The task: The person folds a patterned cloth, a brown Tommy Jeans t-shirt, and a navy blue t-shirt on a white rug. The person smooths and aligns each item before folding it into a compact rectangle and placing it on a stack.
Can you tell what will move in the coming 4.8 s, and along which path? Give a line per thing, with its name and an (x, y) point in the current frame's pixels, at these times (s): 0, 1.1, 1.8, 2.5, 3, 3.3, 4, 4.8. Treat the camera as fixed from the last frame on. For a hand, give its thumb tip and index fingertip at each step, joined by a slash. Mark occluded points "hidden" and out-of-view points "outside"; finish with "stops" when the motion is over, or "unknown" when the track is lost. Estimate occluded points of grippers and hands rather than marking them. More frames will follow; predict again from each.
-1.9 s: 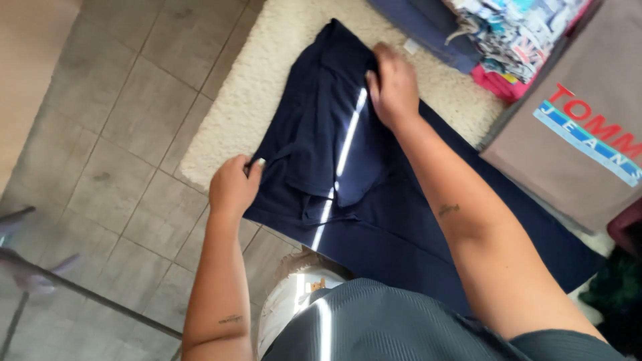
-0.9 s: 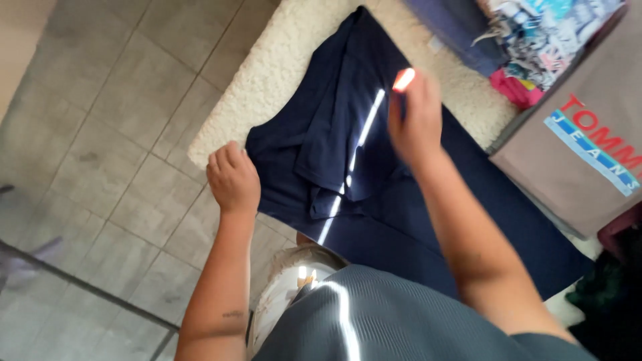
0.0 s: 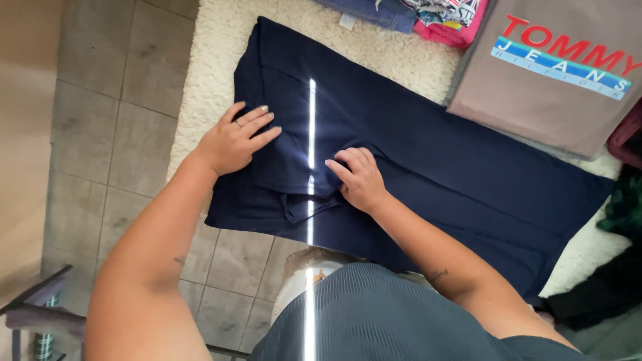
navy blue t-shirt: (396, 170) (402, 173) (400, 176) (404, 173) (403, 172) (403, 173) (406, 170) (418, 174)
left hand: (250, 137)/(279, 129) (252, 150)/(266, 159) (244, 163)/(262, 161) (270, 110)/(273, 112) (293, 70)/(283, 85) (298, 72)/(287, 78) (379, 127)/(375, 107) (388, 96)/(406, 64)
right hand: (342, 173)/(329, 161) (346, 192)/(342, 193) (354, 180)/(349, 174) (355, 173)/(359, 175) (371, 133)/(374, 131) (373, 142)/(371, 134) (362, 158)/(369, 150) (367, 154)/(367, 153)

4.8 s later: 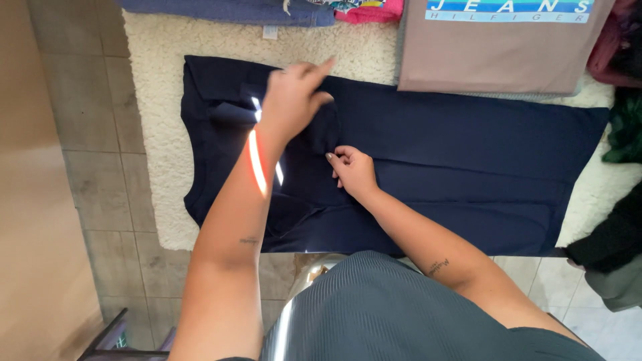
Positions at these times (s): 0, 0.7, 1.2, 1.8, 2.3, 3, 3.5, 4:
navy blue t-shirt: (381, 165) (381, 164) (379, 162) (378, 161) (378, 165) (371, 180) (375, 179) (364, 188)
left hand: (325, 98)/(331, 64) (221, 110)/(217, 113) (239, 72)/(237, 70) (236, 101)/(217, 104) (312, 115)/(306, 101) (223, 189)/(207, 162) (225, 169)/(213, 157) (208, 251)/(219, 245)
right hand: (330, 157)/(331, 156) (333, 158)/(332, 163) (331, 159)/(335, 164) (339, 129)/(338, 139) (337, 131)/(337, 140) (314, 208)/(315, 196) (293, 171)/(293, 172) (303, 234)/(298, 231)

